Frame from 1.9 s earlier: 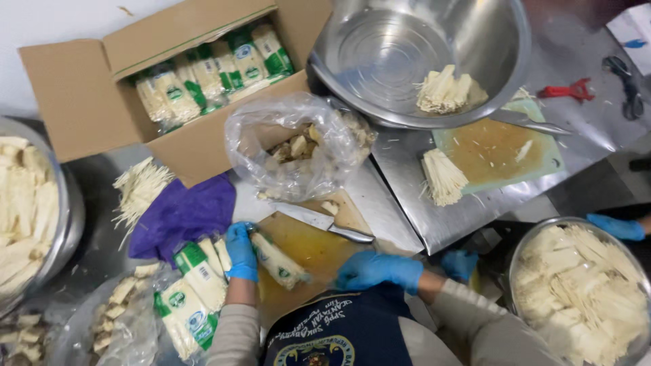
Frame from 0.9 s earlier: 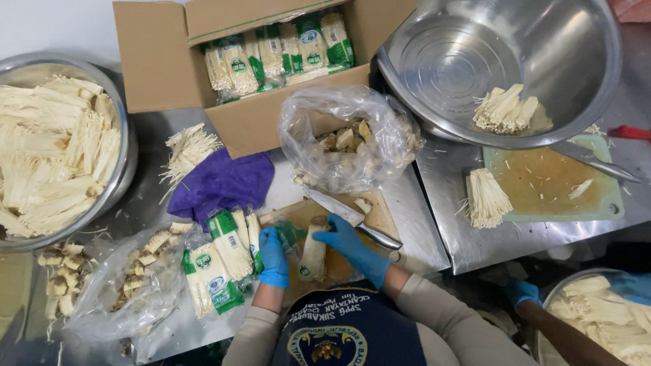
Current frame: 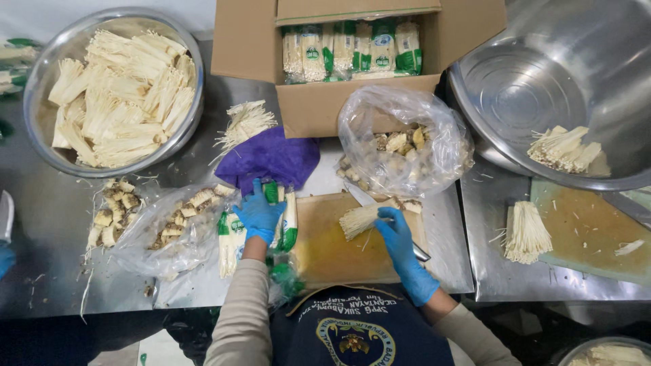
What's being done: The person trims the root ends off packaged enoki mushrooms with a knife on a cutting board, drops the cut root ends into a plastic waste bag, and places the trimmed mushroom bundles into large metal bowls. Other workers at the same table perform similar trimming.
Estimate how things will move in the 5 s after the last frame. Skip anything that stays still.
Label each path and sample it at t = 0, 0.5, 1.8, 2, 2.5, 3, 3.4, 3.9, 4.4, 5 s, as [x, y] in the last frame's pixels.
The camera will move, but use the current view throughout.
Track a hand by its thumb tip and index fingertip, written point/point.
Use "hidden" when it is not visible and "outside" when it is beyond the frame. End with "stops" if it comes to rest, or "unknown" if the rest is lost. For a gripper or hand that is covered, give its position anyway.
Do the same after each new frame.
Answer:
enoki mushroom bundle: [367, 218] [394, 201] stops
enoki mushroom bundle: [288, 221] [327, 230] [330, 251] [331, 250] [334, 252] [351, 247] [387, 232] [387, 231] [415, 218] [415, 218]
enoki mushroom bundle: [262, 219] [262, 219] [262, 219] [262, 219] [262, 219] [262, 219] [262, 219] [279, 217] [315, 224] [345, 234]
green and clear plastic wrapper: [288, 228] [329, 229] [329, 240] [330, 241] [332, 239] [323, 232] [318, 229] [321, 221] stops
green and clear plastic wrapper: [267, 203] [267, 203] [267, 203] [267, 203] [267, 203] [267, 203] [267, 203] [283, 221] [319, 229] [349, 234]
left hand: [287, 198]/[252, 165] [344, 230]/[337, 206] [332, 203]/[336, 205] [328, 210]/[329, 206] [321, 217]/[326, 213] [318, 215]/[318, 210] [318, 246]/[303, 215] [298, 191]/[264, 177] [325, 220]/[314, 192] [345, 226]/[346, 220]
right hand: [377, 221]/[378, 208] [344, 222]/[341, 215] [336, 236]/[335, 224] [338, 230]/[340, 211] [331, 245]/[332, 220] [350, 241]/[358, 223] [400, 225]/[406, 214] [396, 226]/[403, 211] [340, 236]/[342, 212] [354, 224]/[350, 222]

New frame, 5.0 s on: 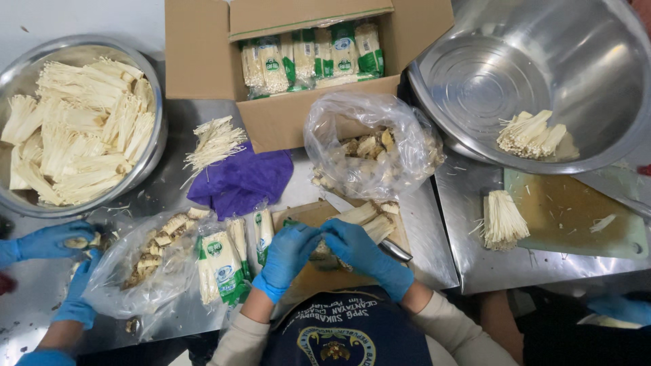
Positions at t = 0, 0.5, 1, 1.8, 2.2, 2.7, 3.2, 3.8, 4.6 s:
enoki mushroom bundle: [318, 249] [325, 242] [282, 236] [351, 224] [334, 227] [352, 199] [346, 220] [363, 210] [363, 210]
enoki mushroom bundle: [263, 234] [263, 234] [263, 234] [263, 234] [263, 234] [263, 234] [258, 233] [285, 239] [297, 246]
green and clear plastic wrapper: [318, 251] [318, 243] [290, 242] [349, 231] [330, 234] [280, 277] [294, 286] stops
green and clear plastic wrapper: [263, 240] [263, 240] [263, 240] [263, 240] [263, 240] [263, 240] [262, 244] [284, 249] [296, 246]
left hand: [318, 240]/[319, 234] [296, 224]/[297, 222] [230, 207]/[239, 212] [329, 246]/[323, 236] [303, 244]/[306, 241] [251, 270]/[256, 262] [272, 224]/[247, 214] [283, 219]/[288, 208] [304, 233]/[306, 225]
right hand: [328, 237]/[325, 234] [349, 229]/[346, 236] [413, 225]/[416, 228] [377, 208]/[344, 203] [364, 207]/[333, 204] [354, 217]/[348, 185] [338, 228]/[319, 203] [303, 224]/[299, 196] [314, 225]/[311, 218]

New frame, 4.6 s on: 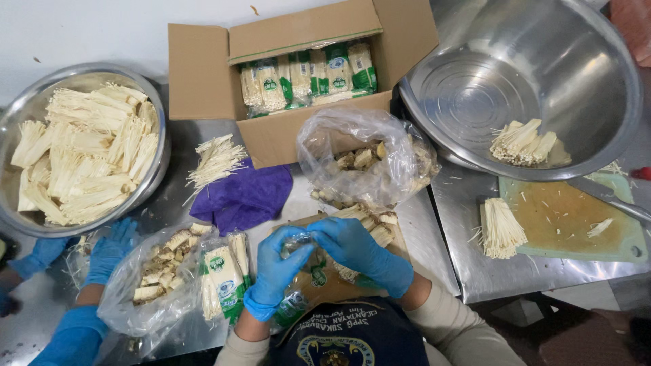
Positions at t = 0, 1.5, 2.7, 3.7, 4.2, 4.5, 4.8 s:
enoki mushroom bundle: [296, 254] [296, 263] [343, 224] [345, 232] [314, 240] [343, 231] [343, 231]
enoki mushroom bundle: [224, 278] [224, 278] [224, 278] [224, 278] [208, 274] [222, 253] [277, 252]
green and clear plastic wrapper: [295, 256] [298, 287] [340, 241] [277, 277] [259, 307] stops
green and clear plastic wrapper: [226, 284] [226, 284] [226, 284] [226, 284] [199, 280] [214, 257] [265, 259]
left hand: [304, 244]/[305, 237] [279, 217]/[284, 214] [331, 265]/[319, 253] [244, 287]/[247, 283] [244, 261]/[206, 245] [247, 246]/[201, 221] [308, 256]/[258, 213]
right hand: [314, 235]/[311, 229] [307, 263]/[301, 244] [356, 215]/[332, 216] [344, 252]/[323, 217] [356, 252]/[323, 228] [340, 253]/[325, 224] [303, 247]/[296, 232]

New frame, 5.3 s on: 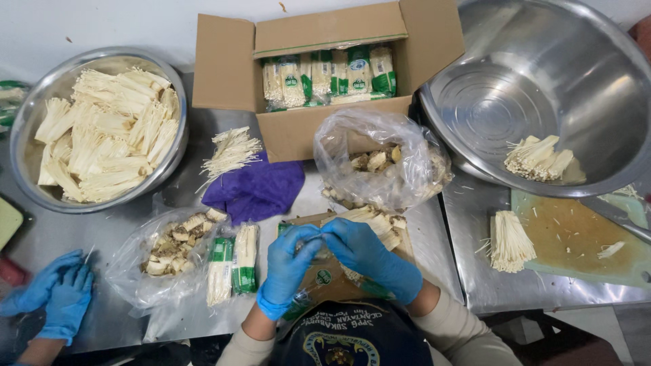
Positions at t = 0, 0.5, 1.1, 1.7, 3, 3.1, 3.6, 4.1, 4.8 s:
enoki mushroom bundle: hidden hidden hidden hidden hidden hidden [320, 219] [324, 218] [345, 214]
enoki mushroom bundle: [366, 222] [366, 222] [366, 222] [366, 222] [366, 222] [366, 222] [366, 222] [366, 222] [326, 273]
enoki mushroom bundle: [305, 250] [321, 243] [273, 229] [307, 260] [351, 207] [340, 211] [350, 227] [359, 233] [359, 231]
green and clear plastic wrapper: [305, 253] [323, 246] [306, 225] [310, 272] [274, 258] [295, 267] [288, 279] stops
left hand: [317, 242]/[318, 234] [317, 245]/[324, 238] [198, 235]/[208, 233] [292, 218]/[285, 202] [263, 242]/[272, 242] [281, 253]/[282, 248] [233, 272]/[196, 267] [303, 240]/[298, 218] [350, 236]/[335, 211]
right hand: [324, 239]/[325, 235] [327, 230]/[332, 239] [420, 198]/[422, 201] [308, 261]/[299, 249] [356, 218]/[355, 196] [359, 223]/[343, 201] [351, 230]/[341, 210] [387, 233]/[387, 224] [337, 218]/[328, 212]

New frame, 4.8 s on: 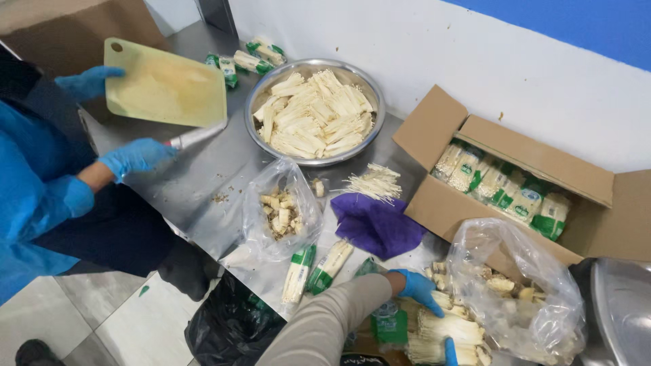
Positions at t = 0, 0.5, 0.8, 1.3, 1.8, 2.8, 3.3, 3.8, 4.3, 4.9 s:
enoki mushroom bundle: [439, 303] [439, 309] [423, 313] [382, 248] [345, 251] [340, 278] [361, 302] [415, 352] [436, 346] [419, 336]
enoki mushroom bundle: [445, 320] [452, 321] [455, 327] [404, 246] [363, 248] [359, 278] [380, 311] outside outside outside
enoki mushroom bundle: [452, 341] [460, 346] [469, 353] [446, 269] [417, 254] [418, 270] stops
enoki mushroom bundle: [450, 329] [456, 334] [461, 341] [432, 258] [403, 252] [397, 255] stops
left hand: [448, 326]/[436, 293] [446, 333]/[453, 303] [448, 332]/[462, 318] [393, 235]/[412, 220] [338, 231]/[363, 219] [338, 248]/[363, 246] [376, 271]/[399, 284] outside [448, 363]/[465, 325] outside
right hand: [444, 301]/[434, 290] [443, 304]/[436, 290] [453, 331]/[451, 313] [452, 273]/[435, 258] [425, 258]/[408, 239] [416, 269]/[430, 259] [378, 344]/[382, 327] outside outside outside

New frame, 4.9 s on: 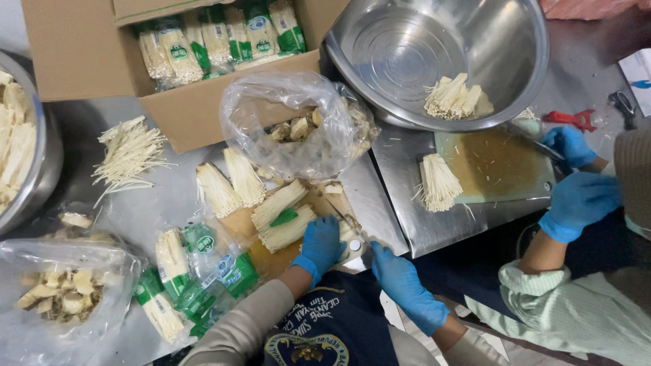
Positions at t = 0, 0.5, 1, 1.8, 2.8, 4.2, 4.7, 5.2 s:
steel kitchen knife: [351, 226] [356, 232] [357, 234] [339, 218] [353, 219] [348, 233] [343, 225] [331, 215]
enoki mushroom bundle: [288, 230] [288, 230] [288, 230] [288, 230] [288, 230] [329, 224] [329, 228] [307, 221]
enoki mushroom bundle: [342, 236] [340, 234] [339, 235] outside outside hidden hidden hidden
left hand: [344, 245]/[333, 222] [353, 243]/[336, 224] [346, 240]/[334, 219] outside outside [339, 232]/[322, 196] [339, 229]/[322, 199] [321, 233]/[304, 201]
right hand: [376, 261]/[376, 244] [371, 257]/[373, 247] [366, 253]/[368, 248] [332, 218]/[334, 209] [367, 233]/[369, 226] [358, 258]/[360, 241] [344, 242]/[351, 237] [342, 246]/[345, 226]

